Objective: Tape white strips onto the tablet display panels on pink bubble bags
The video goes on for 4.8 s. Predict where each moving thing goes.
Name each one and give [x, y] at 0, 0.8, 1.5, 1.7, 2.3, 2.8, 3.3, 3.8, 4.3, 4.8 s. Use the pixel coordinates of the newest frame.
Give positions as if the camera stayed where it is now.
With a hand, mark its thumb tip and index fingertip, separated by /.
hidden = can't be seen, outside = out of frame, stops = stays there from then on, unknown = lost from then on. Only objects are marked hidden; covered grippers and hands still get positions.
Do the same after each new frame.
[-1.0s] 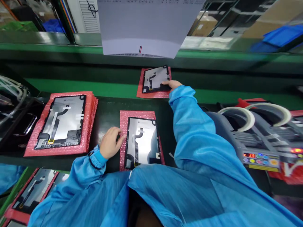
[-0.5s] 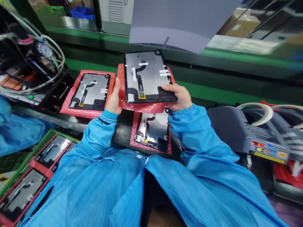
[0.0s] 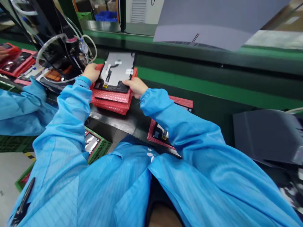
tablet display panel on pink bubble bag: [116, 73] [119, 81] stops
white tape strip: hidden hidden outside outside [280, 152] [242, 129] [225, 117] [222, 120] [207, 124] [202, 123]
white tape strip: hidden hidden hidden hidden hidden [209, 135] [202, 128] [200, 128] [191, 130] [190, 130]
left hand: [99, 73]/[103, 72] [113, 85]/[108, 77] [171, 127]/[168, 127] [167, 121]/[165, 121] [175, 126]/[174, 127] [203, 132]/[200, 130] [202, 129]/[189, 126] [195, 126]/[187, 126] [187, 128]/[182, 129] [186, 129]/[183, 129]
right hand: [121, 81]/[120, 81] [178, 122]/[183, 124] outside outside unknown

